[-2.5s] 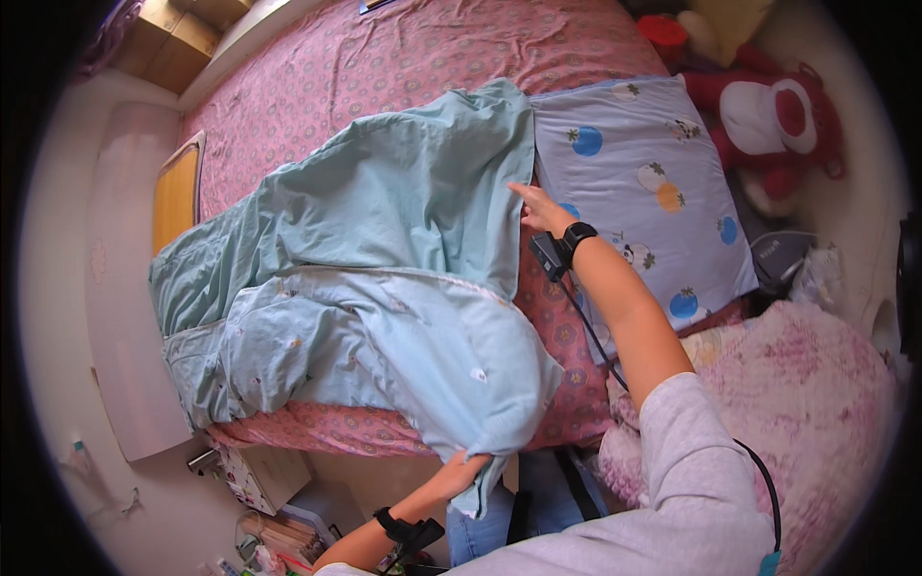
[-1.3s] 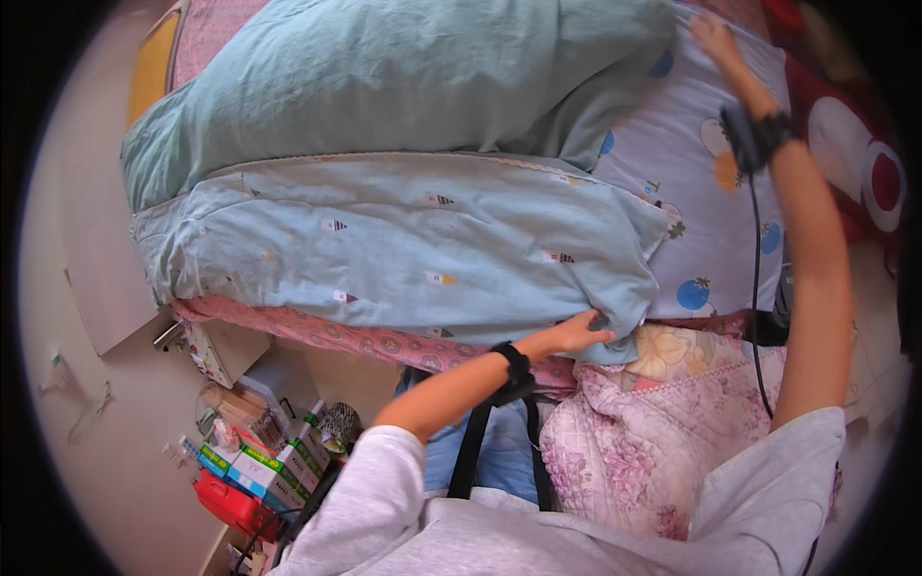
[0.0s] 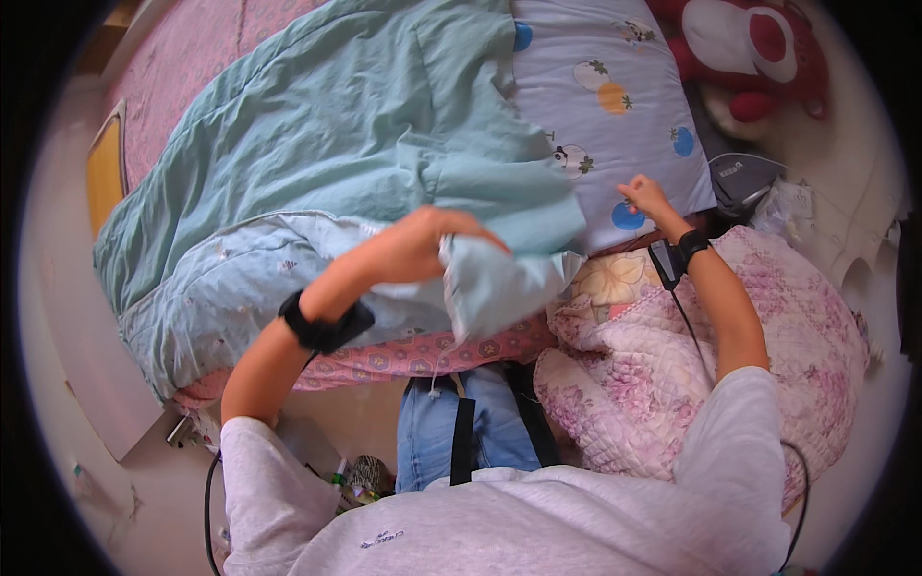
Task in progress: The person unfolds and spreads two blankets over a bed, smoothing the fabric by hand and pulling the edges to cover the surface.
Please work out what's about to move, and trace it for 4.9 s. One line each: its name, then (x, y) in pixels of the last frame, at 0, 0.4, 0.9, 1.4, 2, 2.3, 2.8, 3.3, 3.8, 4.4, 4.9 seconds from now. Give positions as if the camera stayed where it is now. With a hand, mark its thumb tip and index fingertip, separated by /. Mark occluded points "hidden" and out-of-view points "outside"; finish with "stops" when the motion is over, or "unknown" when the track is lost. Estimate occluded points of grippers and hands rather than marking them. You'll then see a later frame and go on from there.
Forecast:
light blue and mint patterned quilt: (353, 194) (380, 172) (426, 141) (393, 188) (346, 181) (230, 223) (230, 223) (230, 223) (230, 223) (230, 223) (238, 246)
left hand: (469, 274)/(500, 253) (459, 254)/(482, 237) (429, 198)/(461, 194) (471, 119)/(472, 100) (356, 167)/(351, 157) (391, 272)/(376, 243) (333, 378)/(333, 368) (228, 441)/(229, 434) (204, 434)/(206, 431) (172, 405)/(171, 402) (169, 387)/(166, 386)
right hand: (611, 196)/(618, 197) (563, 271)/(559, 235) (578, 303)/(561, 289) (604, 318)/(613, 311) (542, 112)/(554, 104) (503, 219)/(493, 193) (432, 282)/(435, 275) (242, 390)/(246, 388) (252, 342)/(258, 341) (245, 362)/(251, 360) (242, 349)/(249, 347)

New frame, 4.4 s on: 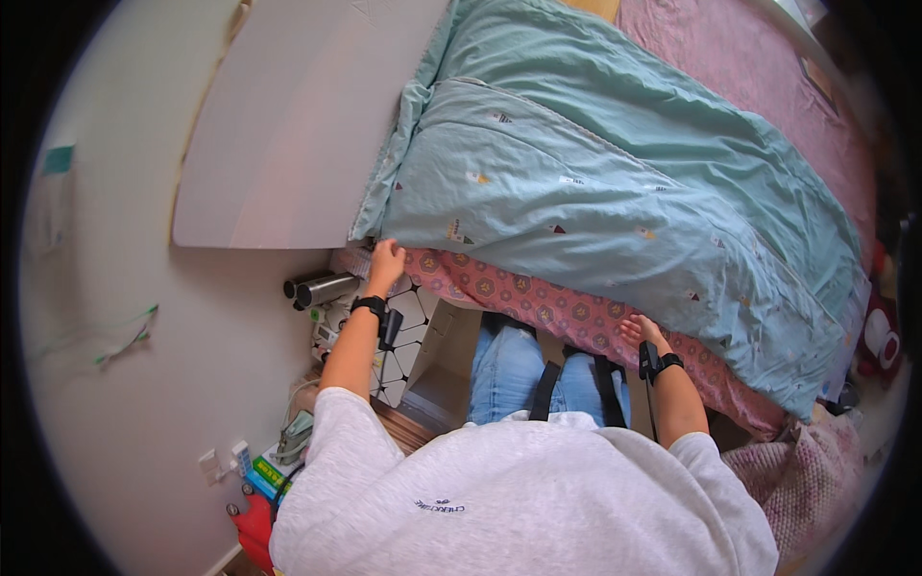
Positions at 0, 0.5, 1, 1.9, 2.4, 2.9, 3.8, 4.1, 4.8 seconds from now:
light blue and mint patterned quilt: (612, 173) (608, 190) (605, 189) (597, 192) (596, 186) (593, 197) (595, 227) (585, 219) (586, 229)
left hand: (399, 253)/(392, 245) (382, 221)/(369, 212) (291, 178)/(285, 181) (421, 160)/(420, 151) (460, 43)/(460, 36) (496, 6)/outside (363, 208)/(370, 200) (338, 118)/(344, 110) (350, 245)/(353, 238)
right hand: (634, 317)/(628, 318) (617, 297)/(612, 298) (685, 299)/(675, 294) (664, 257)/(662, 250) (559, 223)/(570, 209) (551, 213)/(575, 202) (669, 205)/(649, 202) (704, 169)/(695, 160) (624, 310)/(618, 311)

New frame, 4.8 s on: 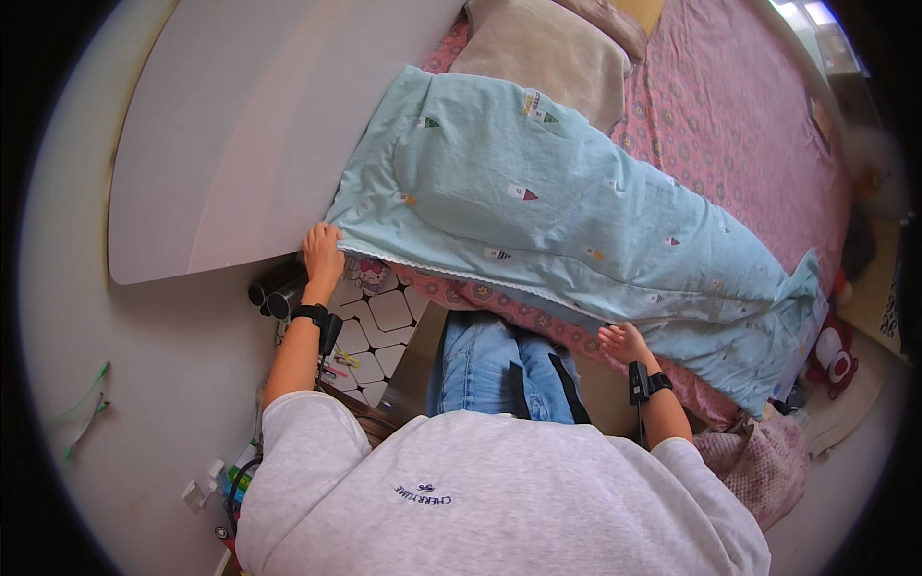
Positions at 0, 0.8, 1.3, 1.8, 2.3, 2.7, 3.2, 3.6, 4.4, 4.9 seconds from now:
light blue and mint patterned quilt: (576, 223) (546, 209) (564, 217) (635, 269) (627, 283) (666, 305) (663, 281) (665, 307) (681, 270) (682, 309)
left hand: (334, 243)/(338, 236) (352, 238)/(330, 243) (379, 255)/(367, 239) (419, 302)/(423, 284) (360, 305)/(344, 271) (378, 312)/(409, 301) (406, 362)/(433, 338) (396, 354)/(419, 323) (395, 368)/(418, 337) (363, 347)/(369, 324)
right hand: (622, 323)/(615, 322) (503, 114)/(503, 97) (564, 150)/(569, 138) (560, 156)/(583, 149) (692, 25)/(684, 22) (704, 174)/(695, 168) (493, 223)/(478, 179) (533, 177)/(526, 154) (538, 157)/(540, 149) (652, 39)/(654, 43)

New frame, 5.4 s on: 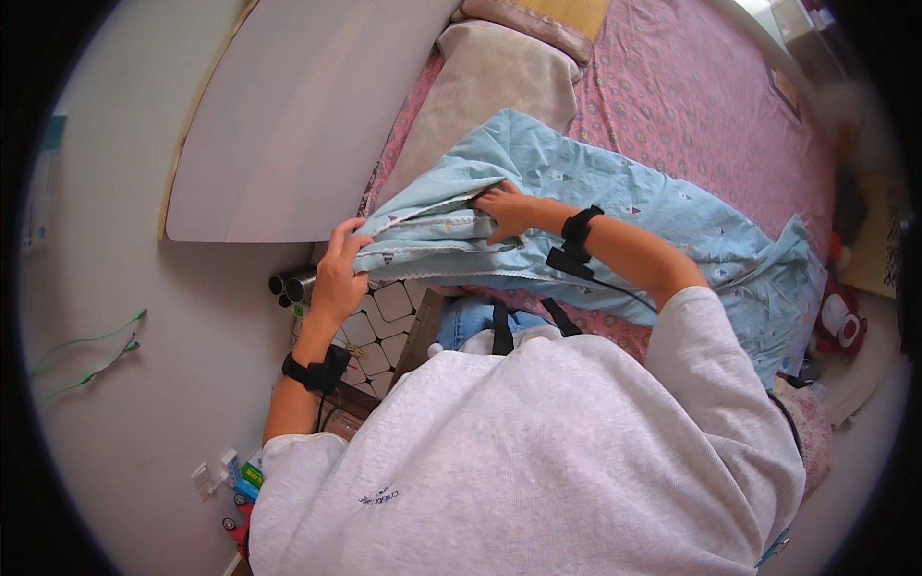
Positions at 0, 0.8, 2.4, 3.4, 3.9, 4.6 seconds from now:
light blue and mint patterned quilt: (612, 230) (604, 230) (614, 229) (667, 259) (661, 262) (689, 274)
left hand: (361, 260)/(366, 241) (349, 280)/(353, 261) (555, 236)/(551, 247) (601, 244)/(594, 239) (574, 289)/(563, 296) (664, 307)/(659, 305)
right hand: (492, 241)/(476, 209) (602, 159)/(599, 151) (677, 325)/(672, 323) (733, 252)/(731, 251) (685, 319)/(681, 317) (729, 311)/(725, 312)

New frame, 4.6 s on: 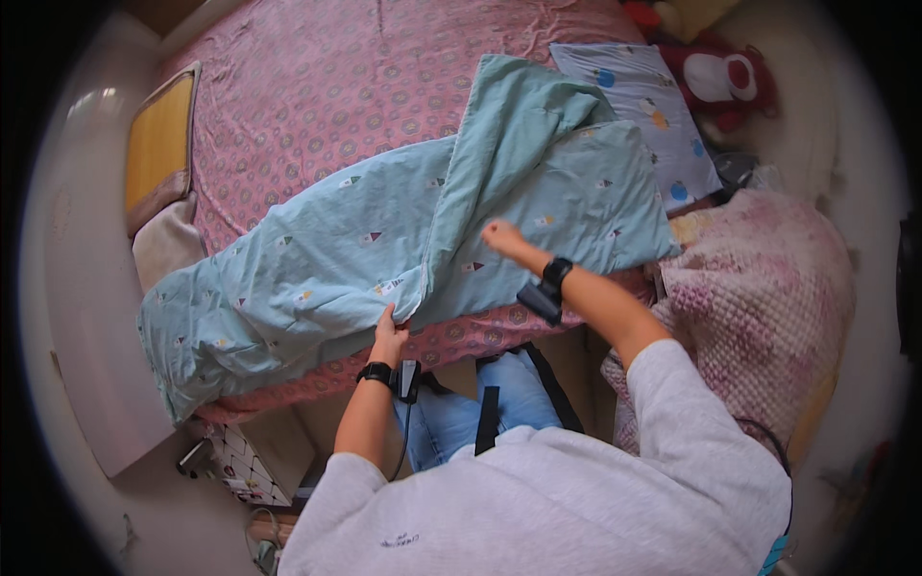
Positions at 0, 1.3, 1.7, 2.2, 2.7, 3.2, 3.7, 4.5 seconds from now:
light blue and mint patterned quilt: (411, 238) (446, 239) (446, 239) (468, 243) (493, 240) (486, 252) (468, 246) (426, 259)
left hand: (391, 304)/(393, 303) (417, 313)/(422, 311) (436, 300)/(444, 304) (584, 256)/(583, 263) (652, 272)/(655, 280) (641, 265)/(644, 275) (611, 273)/(603, 279) (417, 312)/(424, 314)
right hand: (483, 233)/(483, 237) (603, 284)/(602, 284) (645, 191)/(640, 190) (613, 117)/(609, 128) (638, 114)/(634, 119) (655, 193)/(645, 199) (657, 221)/(658, 219) (648, 213)/(650, 218)

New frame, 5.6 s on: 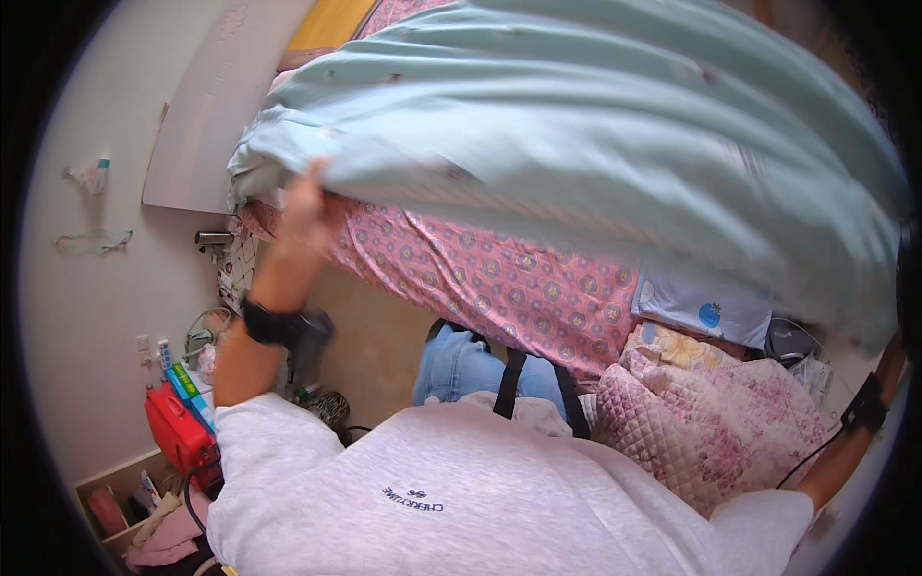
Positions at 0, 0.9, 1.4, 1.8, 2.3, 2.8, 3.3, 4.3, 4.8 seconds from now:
light blue and mint patterned quilt: (562, 130) (511, 168) (511, 168) (511, 168) (511, 168) (511, 168) (375, 169) (350, 166) (335, 158)
left hand: (320, 158)/(335, 153) (365, 257)/(366, 259) (339, 266)/(342, 266) (306, 283)/(311, 285) (272, 291)/(276, 293) (256, 232)/(258, 232) (285, 186)/(280, 178) (301, 121)/(293, 114) (278, 122)/(277, 119)

